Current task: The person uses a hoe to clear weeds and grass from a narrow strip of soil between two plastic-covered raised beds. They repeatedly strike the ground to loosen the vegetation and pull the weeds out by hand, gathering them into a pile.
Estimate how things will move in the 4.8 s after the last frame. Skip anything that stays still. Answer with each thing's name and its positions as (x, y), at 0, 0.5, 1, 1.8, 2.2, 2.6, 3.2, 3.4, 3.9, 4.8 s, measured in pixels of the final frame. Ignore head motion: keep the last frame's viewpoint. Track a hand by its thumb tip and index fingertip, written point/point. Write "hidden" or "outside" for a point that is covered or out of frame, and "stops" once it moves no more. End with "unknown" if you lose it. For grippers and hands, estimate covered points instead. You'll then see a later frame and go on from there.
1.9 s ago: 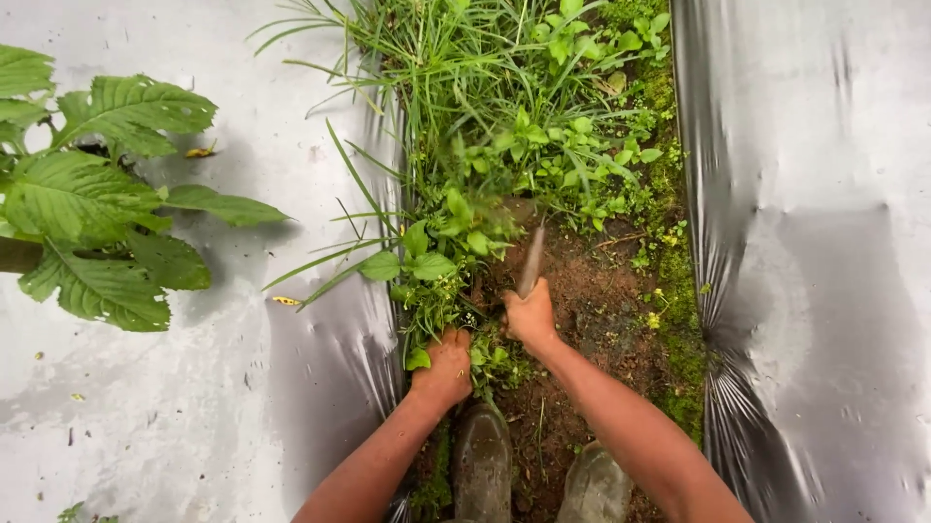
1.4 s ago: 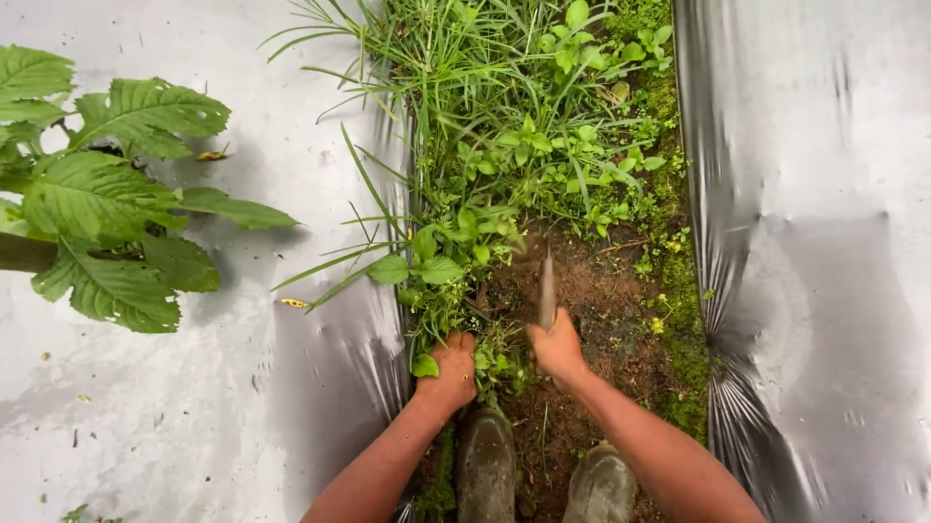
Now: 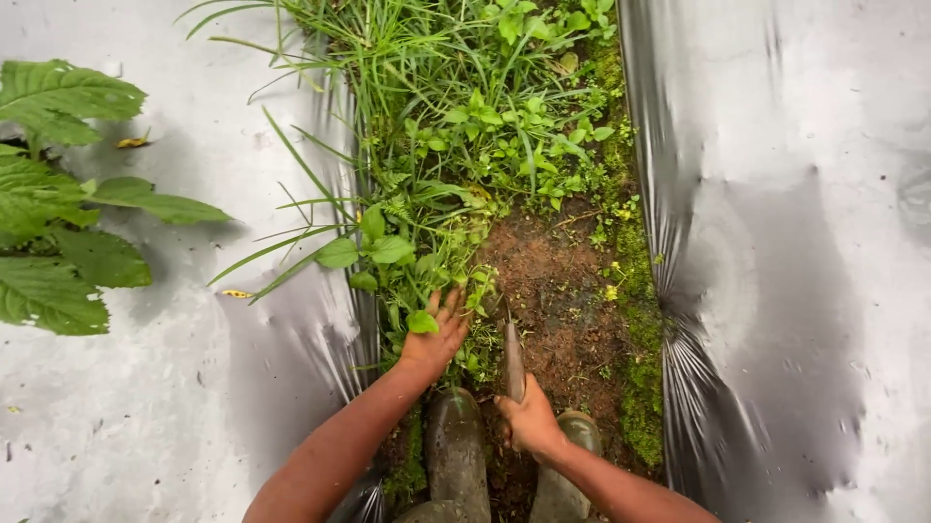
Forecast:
short hand hoe with wooden handle: (512, 346) (582, 290) (588, 297) (596, 319) (587, 281) (515, 221) (521, 168) (493, 197) (514, 236) (483, 246)
bunch of pulled green weeds: (436, 291) (456, 365) (479, 333) (420, 329) (381, 287) (368, 244) (357, 249) (359, 248) (359, 252) (377, 225)
left hand: (422, 323)/(446, 303) (457, 400)/(460, 376) (487, 383)/(528, 341) (433, 358)/(450, 351) (402, 333)/(424, 297) (387, 300)/(407, 281) (379, 311)/(391, 284) (374, 318)/(390, 285) (384, 326)/(400, 281) (391, 274)/(415, 240)
right hand: (500, 398)/(515, 374) (550, 331)/(558, 327) (565, 351)/(571, 345) (573, 367)/(576, 357) (557, 333)/(562, 323) (489, 263)/(500, 260) (504, 229)/(519, 220) (483, 250)/(498, 239) (499, 288)/(510, 277) (460, 291)/(463, 285)

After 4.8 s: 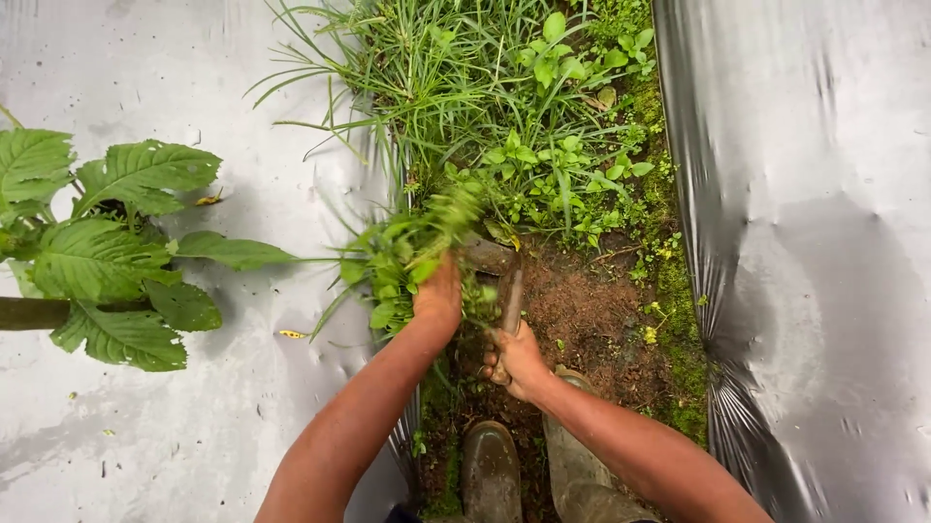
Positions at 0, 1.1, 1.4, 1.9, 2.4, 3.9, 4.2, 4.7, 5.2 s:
short hand hoe with wooden handle: (516, 288) (542, 262) (555, 248) (546, 257) (548, 257) (571, 283) stops
bunch of pulled green weeds: (416, 259) (404, 272) (404, 274) (406, 266) (404, 286) (422, 418) (419, 371) (423, 330) (470, 373)
left hand: (429, 306)/(452, 273) (433, 292)/(430, 292) (435, 301)/(433, 295) (443, 299)/(430, 284) (447, 304)/(443, 297) (445, 457)/(448, 449) (448, 398)/(456, 379) (461, 341)/(460, 326) (492, 371)/(493, 358)
right hand: (493, 332)/(497, 325) (508, 315)/(521, 310) (512, 297)/(522, 289) (513, 310)/(521, 300) (519, 311)/(526, 298) (544, 334)/(552, 328) (538, 339)/(551, 325) (542, 337)/(553, 323) (546, 334)/(552, 322)

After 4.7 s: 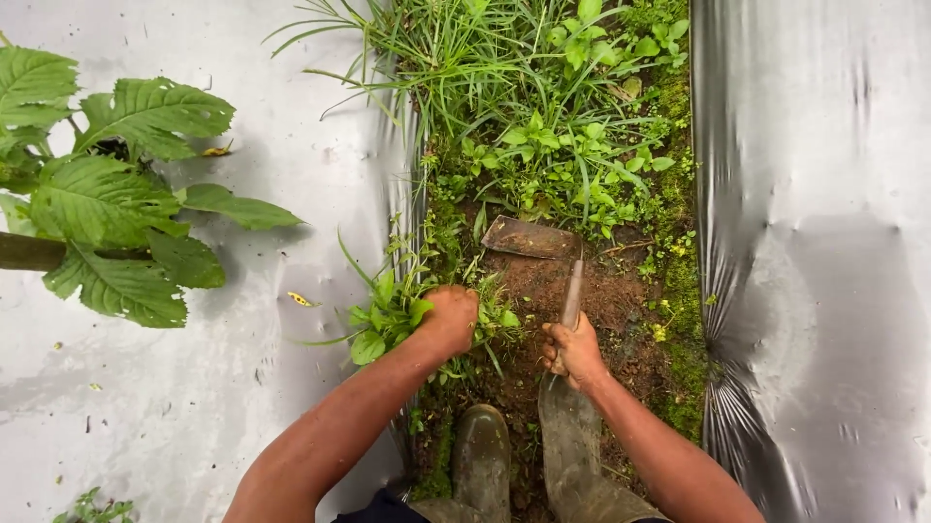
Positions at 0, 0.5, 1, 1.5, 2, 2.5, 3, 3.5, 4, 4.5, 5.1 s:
short hand hoe with wooden handle: (576, 278) (574, 276) (583, 280) (587, 285) (591, 280) (592, 281) (611, 287) (602, 285) (549, 267) (576, 270) (590, 283)
bunch of pulled green weeds: (425, 312) (473, 359) (425, 256) (437, 311) (438, 267) (437, 259) (452, 330) (433, 284) (431, 281) (449, 317) (446, 310)
left hand: (462, 326)/(462, 311) (496, 358)/(495, 346) (463, 265)/(458, 246) (472, 323)/(465, 315) (464, 272)/(467, 250) (466, 254)/(461, 244) (489, 347)/(494, 338) (466, 264)/(459, 261) (463, 277)/(454, 272) (475, 333)/(479, 325) (475, 320)/(483, 308)
right hand: (547, 328)/(559, 315) (550, 326)/(556, 314) (553, 329)/(566, 316) (555, 332)/(567, 321) (557, 329)/(571, 316) (559, 328)/(574, 316) (569, 328)/(586, 318) (561, 328)/(577, 318) (529, 319)/(537, 308) (550, 328)/(559, 317) (561, 334)/(571, 323)

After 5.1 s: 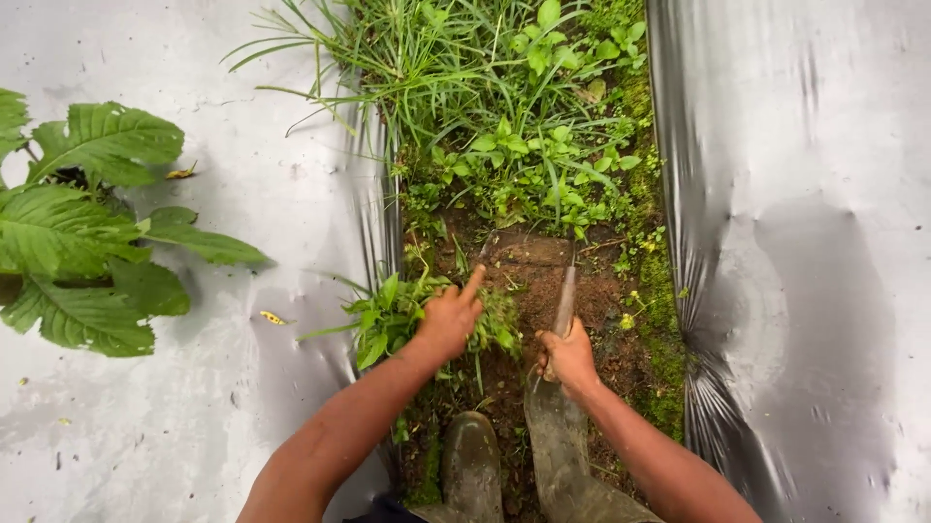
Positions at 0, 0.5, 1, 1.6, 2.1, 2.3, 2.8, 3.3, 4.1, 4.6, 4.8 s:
short hand hoe with wooden handle: (569, 283) (614, 283) (599, 216) (597, 217) (585, 248) (618, 182) (625, 238) (613, 338) (608, 252) (572, 271) (578, 246)
bunch of pulled green weeds: (428, 318) (448, 295) (447, 280) (459, 273) (462, 272) (462, 277) (463, 274) (470, 286) (465, 293) stops
left hand: (457, 327)/(465, 314) (488, 303)/(490, 297) (475, 292)/(486, 282) (489, 286)/(500, 273) (496, 288)/(504, 275) (496, 293)/(505, 278) (493, 293)/(505, 276) (475, 306)/(509, 283) (483, 321)/(501, 301) (485, 324)/(501, 307) (481, 329)/(498, 311)
right hand: (543, 335)/(552, 323) (567, 328)/(581, 320) (586, 264)/(591, 254) (582, 269)/(589, 257) (584, 302)/(590, 287) (597, 239)/(603, 226) (600, 288)/(610, 278) (590, 386)/(608, 365) (578, 302)/(586, 293) (565, 322)/(572, 311) (548, 301)/(556, 289)

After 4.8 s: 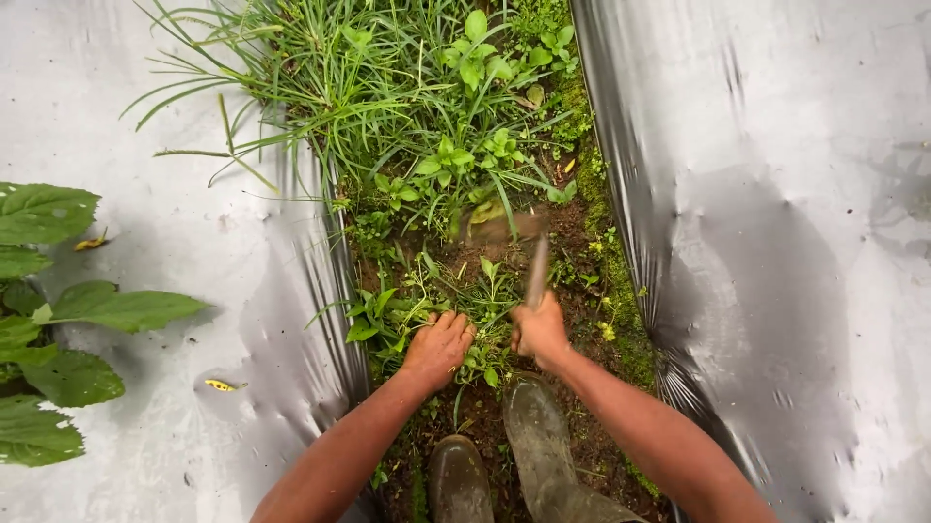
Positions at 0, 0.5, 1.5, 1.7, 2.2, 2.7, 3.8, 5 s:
short hand hoe with wooden handle: (540, 259) (557, 289) (585, 309) (570, 308) (612, 304) (636, 340) (693, 322) (685, 326)
bunch of pulled green weeds: (432, 321) (433, 327) (435, 343) (436, 341) (436, 343) (439, 346) (536, 307) (537, 294)
left hand: (454, 353)/(468, 332) (451, 360)/(465, 337) (439, 384)/(462, 353) (439, 381)/(465, 349) (442, 380)/(468, 351) (440, 383)/(482, 356) (545, 340)/(602, 322) (552, 336)/(590, 314)
right hand: (516, 318)/(523, 304) (554, 346)/(558, 331) (559, 372)/(570, 359) (544, 364)/(551, 352) (570, 366)/(584, 349) (632, 403)/(651, 404) (649, 379)/(674, 378) (648, 384)/(672, 376)

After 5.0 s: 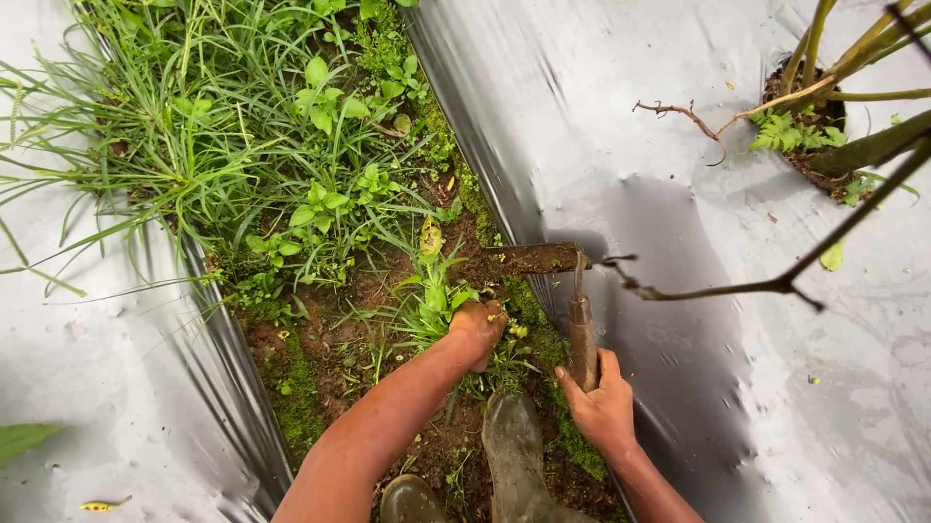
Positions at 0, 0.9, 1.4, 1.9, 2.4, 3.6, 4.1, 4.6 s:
short hand hoe with wooden handle: (580, 308) (551, 338) (556, 339) (483, 356) (441, 392) (506, 331) stops
bunch of pulled green weeds: (448, 309) (426, 349) (376, 386) (375, 403) (368, 402) (384, 402) (411, 366) (367, 373)
left hand: (471, 347)/(504, 316) (470, 374)/(469, 366) (393, 424)/(417, 390) (392, 430)/(413, 387) (397, 426)/(409, 388) (394, 412)/(399, 381) (421, 397)/(446, 388) (374, 403)/(361, 370)
right hand: (559, 372)/(581, 358) (540, 407)/(558, 395) (536, 408)/(552, 394) (486, 416)/(489, 395) (453, 458)/(457, 437) (490, 390)/(496, 380) (489, 388)/(499, 379) (493, 386)/(505, 376)

